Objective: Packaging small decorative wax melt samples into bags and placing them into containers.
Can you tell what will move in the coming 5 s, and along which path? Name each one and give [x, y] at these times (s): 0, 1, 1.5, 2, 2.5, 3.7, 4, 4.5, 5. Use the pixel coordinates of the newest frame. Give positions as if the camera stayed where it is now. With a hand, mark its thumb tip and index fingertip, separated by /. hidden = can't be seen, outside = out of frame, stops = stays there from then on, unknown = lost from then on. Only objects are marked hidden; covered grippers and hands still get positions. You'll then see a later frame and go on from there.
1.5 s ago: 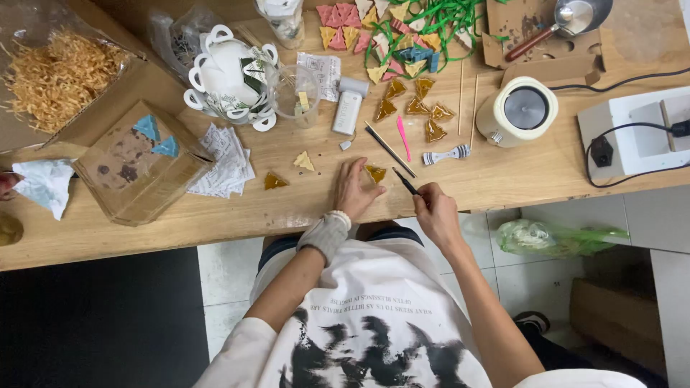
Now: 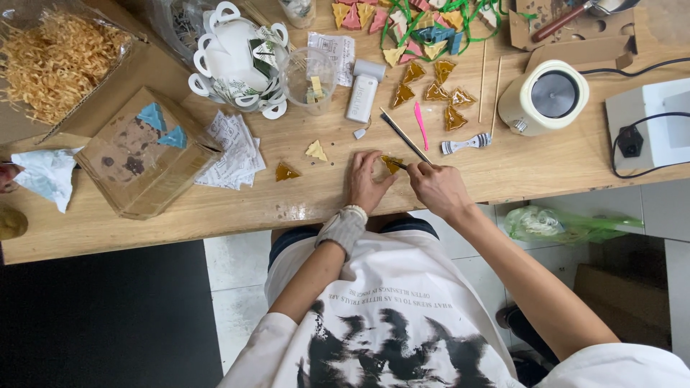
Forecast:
black tweezers: [401, 165] [422, 174] [558, 41] [519, 47] outside [419, 165] [406, 168] [398, 158] [406, 162]
left hand: [396, 176]/[381, 152] [388, 185]/[368, 150] [350, 191]/[338, 173] [348, 192]/[339, 178] [348, 201]/[341, 185] [377, 189]/[360, 160] [386, 187]/[365, 153] stops
right hand: [415, 175]/[417, 174] [437, 181]/[436, 183] [575, 45]/[573, 50] [548, 62]/[543, 67] [380, 4]/[381, 3] [439, 169]/[439, 168] [417, 172]/[418, 170] [405, 162]/[407, 160] [417, 161]/[417, 158]

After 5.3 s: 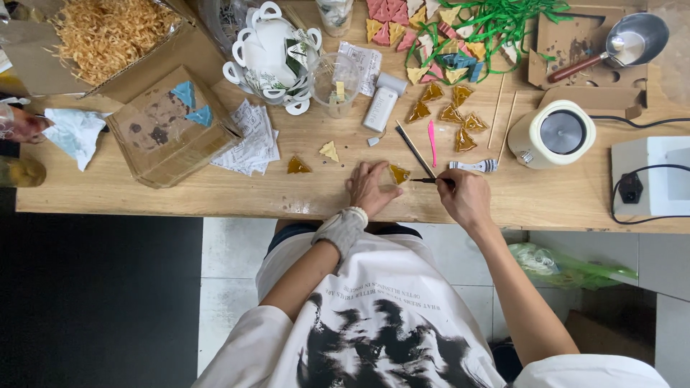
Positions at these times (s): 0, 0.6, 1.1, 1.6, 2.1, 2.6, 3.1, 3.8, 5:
black tweezers: [427, 180] [424, 178] [422, 172] [412, 169] [411, 168] [433, 156] [444, 173] [430, 165] [436, 181]
left hand: [402, 195]/[386, 163] [401, 192]/[386, 162] [402, 191]/[388, 162] [404, 191]/[391, 160] [403, 190]/[390, 159] [402, 191]/[391, 160] [358, 188]/[347, 168] [328, 186]/[331, 176] [256, 183]/[258, 163]
right hand: [439, 181]/[439, 180] [436, 178]/[437, 178] [434, 168]/[436, 172] [420, 164]/[425, 164] [419, 162]/[425, 163] [445, 156]/[449, 153] [457, 185]/[459, 186] [425, 185]/[426, 188] [280, 183]/[284, 174]

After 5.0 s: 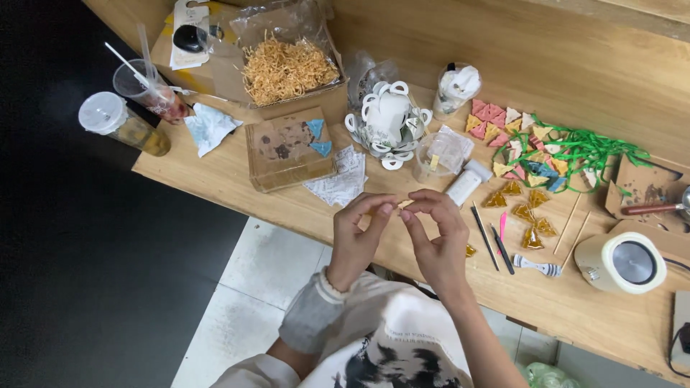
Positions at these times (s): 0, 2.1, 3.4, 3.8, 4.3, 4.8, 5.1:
small metal pot with wooden handle: [685, 206] outside [662, 268] [642, 263] stops
left hand: [386, 205]/[390, 191] [336, 253]/[350, 245] [412, 237]/[419, 243] [420, 236]/[425, 241] [532, 254]/[544, 238] [517, 239]/[528, 231] [517, 239]/[526, 233]
right hand: [404, 212]/[407, 205] [646, 220]/[648, 221] [649, 306]/[647, 320] [678, 309]/outside [541, 256]/[545, 245] [527, 252]/[536, 251] [525, 253]/[534, 253]

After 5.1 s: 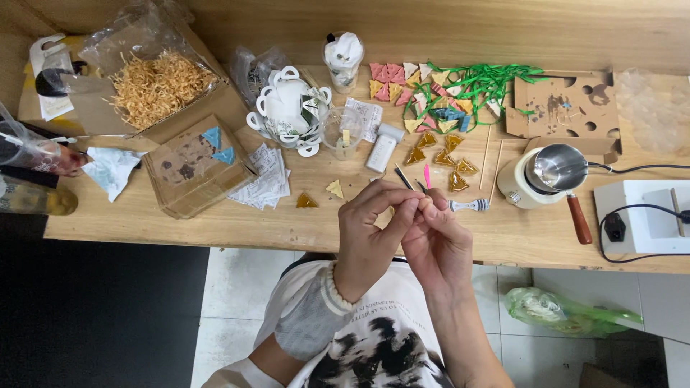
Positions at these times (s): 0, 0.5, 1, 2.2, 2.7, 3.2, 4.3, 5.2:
clear plastic cup: [342, 131] [342, 131] [342, 131] [554, 138] [601, 132] [612, 137] [610, 131] [617, 129]
pale yellow wax pieces: [344, 139] [344, 139] [344, 139] [526, 119] [598, 116] [610, 120] [567, 173] [567, 173]
left hand: [412, 201]/[419, 193] [407, 196]/[407, 199] [363, 215]/[388, 171] [557, 171]/[607, 129] [609, 174]/[644, 166] [609, 178]/[648, 172] [586, 181]/[617, 183] [592, 166]/[623, 178]
right hand: [432, 209]/[442, 205] [421, 208]/[435, 207] [409, 172]/[407, 158] [626, 175]/[624, 183] [640, 190]/[632, 199] [640, 197]/[633, 202] outside outside

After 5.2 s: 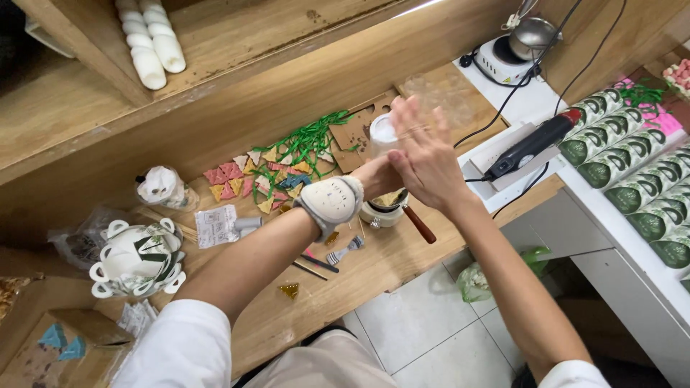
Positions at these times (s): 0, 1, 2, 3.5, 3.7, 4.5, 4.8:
clear plastic cup: [385, 136] [173, 287] [135, 345] [143, 335] [128, 340] [186, 223] [190, 221]
left hand: [389, 169]/[414, 167] [204, 295]/[138, 284] [169, 350]/[104, 348] [176, 342]/[113, 336] [160, 345]/[102, 346] [207, 237]/[157, 224] [208, 240]/[163, 228]
right hand: [402, 141]/[412, 96] [344, 267]/[344, 258] [381, 199]/[377, 206] [375, 244]/[375, 258] [365, 257]/[361, 270] [326, 252]/[317, 267] [324, 246]/[317, 260]

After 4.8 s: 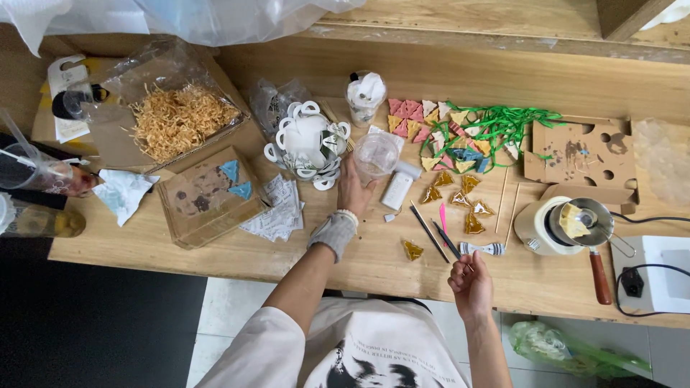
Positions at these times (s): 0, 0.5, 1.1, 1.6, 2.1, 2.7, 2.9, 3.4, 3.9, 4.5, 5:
small translucent printed bag: hidden hidden hidden hidden hidden [279, 199] [278, 203] [296, 231] [355, 269] [350, 259] [359, 256]
small translucent printed bag: hidden hidden hidden hidden hidden hidden hidden [262, 271] [352, 353] stops
left hand: [377, 182]/[352, 150] [331, 209]/[338, 204] [180, 313]/[245, 292] [210, 300]/[239, 286] [189, 275]/[212, 266] [269, 239]/[279, 231] [274, 224]/[279, 215] [256, 240]/[281, 223] [356, 274]/[339, 231] [346, 263]/[345, 253] [346, 262]/[338, 257]
right hand: [479, 252]/[464, 261] [421, 238]/[412, 244] [336, 245]/[339, 222] [298, 165]/[295, 148] [294, 162]/[299, 143] [288, 207]/[296, 206] [281, 199]/[288, 197] [327, 234]/[324, 211] [371, 261]/[361, 237] [362, 265]/[359, 256] [380, 244]/[386, 246]

